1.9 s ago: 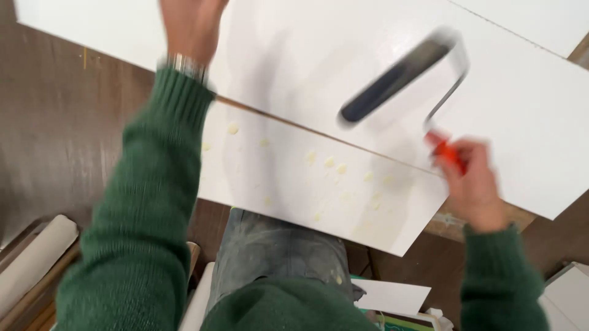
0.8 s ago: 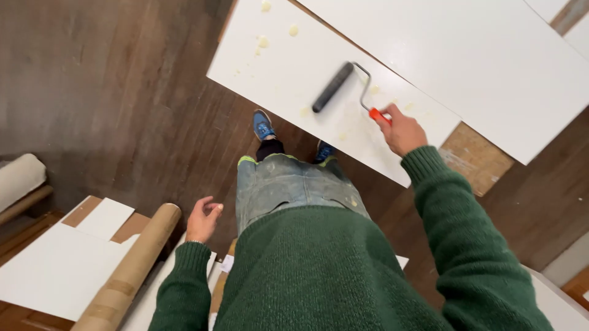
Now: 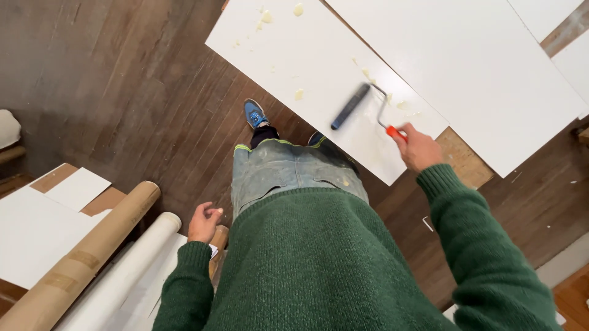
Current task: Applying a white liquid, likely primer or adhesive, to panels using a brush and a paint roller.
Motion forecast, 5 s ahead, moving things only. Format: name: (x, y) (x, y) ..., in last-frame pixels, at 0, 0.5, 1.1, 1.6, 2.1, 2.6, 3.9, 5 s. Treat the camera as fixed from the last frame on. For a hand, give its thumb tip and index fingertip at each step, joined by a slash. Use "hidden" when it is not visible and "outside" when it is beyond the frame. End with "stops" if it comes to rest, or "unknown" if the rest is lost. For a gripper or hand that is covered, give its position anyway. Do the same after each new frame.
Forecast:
paint roller with orange handle: (382, 107) (352, 82) (396, 124) (312, 47) (368, 99) (379, 116) (291, 67) (355, 117)
narrow white rectangular panel: (318, 74) (318, 74) (318, 74) (318, 74) (318, 74) (318, 74) (318, 74) (297, 76)
left hand: (221, 210)/(210, 204) (222, 202)/(210, 195) (229, 201)/(224, 205) (227, 205)/(224, 202) (228, 192)/(222, 188) (236, 146)/(242, 147) (180, 87)/(217, 76) (208, 55)/(210, 55)
right hand: (395, 135)/(401, 131) (363, 110)/(369, 107) (408, 154)/(413, 148) (327, 78)/(334, 73) (380, 127)/(385, 123) (391, 146)/(396, 141) (310, 101)/(315, 93) (369, 148)/(374, 141)

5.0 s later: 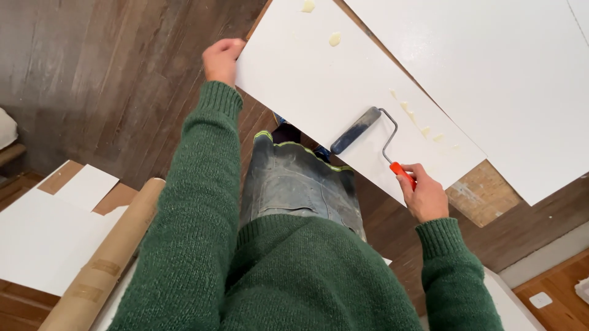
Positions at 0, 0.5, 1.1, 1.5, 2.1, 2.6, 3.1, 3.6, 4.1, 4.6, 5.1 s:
paint roller with orange handle: (390, 139) (445, 162) (423, 100) (382, 58) (393, 48) (412, 83) (375, 33) (408, 79) (383, 35) (448, 132) (398, 51)
narrow white rectangular panel: (350, 97) (385, 98) stops
left hand: (240, 43)/(242, 43) (174, 116)/(183, 134) (242, 154)/(245, 164) (247, 154)/(249, 164) (248, 159)/(249, 158) (252, 159)/(254, 160) (250, 161)/(251, 162) (251, 158)/(252, 159) (238, 167)/(239, 167) (257, 164)/(257, 163) (256, 184)/(256, 184)
right hand: (399, 176)/(406, 169) (451, 199)/(457, 190) (436, 137)/(441, 132) (395, 92)/(403, 88) (405, 84)/(413, 81) (425, 119)/(431, 113) (387, 72)/(395, 68) (420, 120)/(427, 112) (395, 73)/(402, 67) (457, 165)/(462, 160) (409, 87)/(417, 82)

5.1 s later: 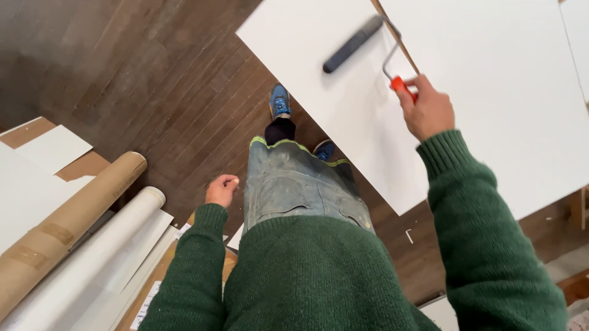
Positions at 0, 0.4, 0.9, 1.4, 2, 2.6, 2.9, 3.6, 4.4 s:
paint roller with orange handle: (391, 53) outside (412, 134) (394, 136) (276, 0) (371, 144) (328, 93) (270, 31) outside
narrow white rectangular panel: (348, 81) (348, 81) (348, 81) (317, 81) (299, 69) (279, 41) stops
left hand: (236, 181)/(237, 180) (231, 174)/(232, 174) (209, 44)/(224, 42) (197, 37)/(203, 32) (213, 50)/(224, 30) (303, 149)/(310, 138) (318, 162)/(327, 149) (322, 162)/(327, 143) (326, 158)/(327, 138)
right hand: (400, 91)/(408, 87) (346, 6)/(353, 2) (419, 176)/(425, 168) (398, 175)/(405, 166) (287, 12)/(296, 7) (379, 181)/(384, 172) (336, 133)/(343, 125) (284, 74)/(292, 66) (236, 25)/(246, 17)

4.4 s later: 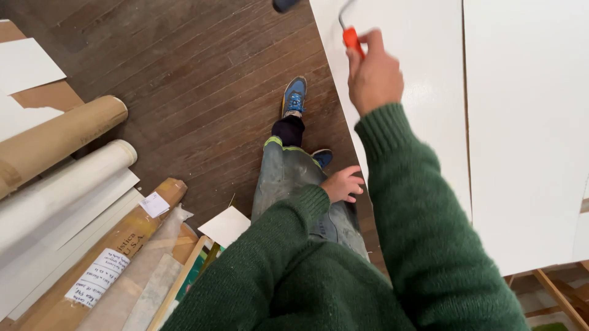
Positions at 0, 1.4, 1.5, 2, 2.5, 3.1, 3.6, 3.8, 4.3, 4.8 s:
paint roller with orange handle: (344, 11) (457, 71) (463, 122) (466, 87) (470, 37) (466, 92) (486, 45) (432, 170) (375, 164) (328, 69)
narrow white rectangular panel: (411, 87) (431, 109) (434, 110) (449, 109) (463, 107) (473, 108) (457, 105) (442, 104) (416, 102) (409, 87)
left hand: (360, 192)/(362, 170) (361, 174)/(363, 152) (362, 174)/(362, 153) (364, 177)/(361, 148) (365, 178)/(363, 151) (365, 177)/(363, 151) (362, 176)/(360, 147) (359, 171)/(357, 143) (357, 167)/(357, 138) (363, 169)/(359, 141)
right hand: (353, 51)/(364, 46) (452, 121)/(457, 114) (458, 167)/(464, 160) (459, 131)/(465, 127) (468, 88)/(475, 77) (460, 135)/(465, 130) (471, 96)/(492, 80) (435, 177)/(450, 174) (403, 183)/(404, 189) (358, 88)/(362, 104)

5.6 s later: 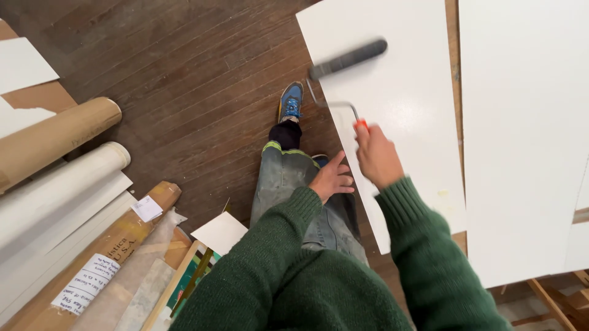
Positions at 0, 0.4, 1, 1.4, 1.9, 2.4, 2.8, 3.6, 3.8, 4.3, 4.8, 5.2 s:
paint roller with orange handle: (336, 104) (342, 51) (395, 237) (397, 184) (394, 206) (401, 228) (388, 237) (365, 242) (363, 244) (372, 236) (376, 235) (370, 233)
narrow white rectangular panel: (391, 103) (408, 106) (484, 183) (531, 250) (545, 287) (545, 287) (530, 297) outside (524, 326) (511, 295) (501, 285) (498, 286)
left hand: (350, 180)/(352, 150) (348, 183)/(348, 151) (344, 176)/(348, 144) (335, 172)/(334, 142) (267, 178)/(255, 160) (304, 112)/(297, 101) (270, 80)/(262, 67) (257, 68)/(257, 58) (244, 64)/(244, 57) (305, 124)/(307, 116) (315, 124)/(316, 119) (312, 123)/(308, 115)
right hand: (361, 141)/(357, 127) (377, 71)/(369, 95) (421, 257)/(414, 263) (423, 202)/(416, 212) (413, 230)/(410, 223) (426, 249)/(418, 252) (408, 257)/(405, 254) (383, 261)/(377, 264) (382, 263)/(375, 266) (395, 255)/(388, 257) (398, 252)/(394, 256) (393, 251)/(389, 255)

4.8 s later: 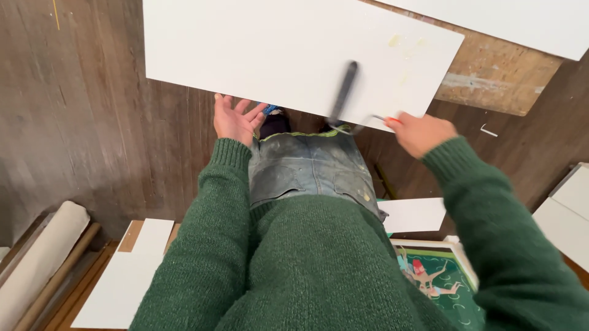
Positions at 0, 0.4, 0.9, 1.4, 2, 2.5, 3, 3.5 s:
paint roller with orange handle: (360, 125) (353, 128) (405, 140) (381, 141) (405, 146) (437, 151) (440, 130) (443, 132)
narrow white rectangular panel: (294, 51) (298, 55) (302, 64) (340, 70) (350, 72) (348, 66) (371, 69) (320, 64)
left hand: (215, 92)/(232, 88) (216, 94)/(228, 92) (212, 94)/(222, 90) (209, 98)/(212, 96) (209, 99)/(211, 99) (206, 99)/(210, 99) (205, 92)/(209, 94) (198, 95)/(217, 94)
right hand: (388, 120)/(403, 128) (383, 124)/(397, 131) (436, 136)/(448, 142) (411, 136)/(420, 139) (438, 142)/(450, 147) (471, 150)/(481, 158) (417, 158)/(415, 160) (418, 148)/(414, 146)

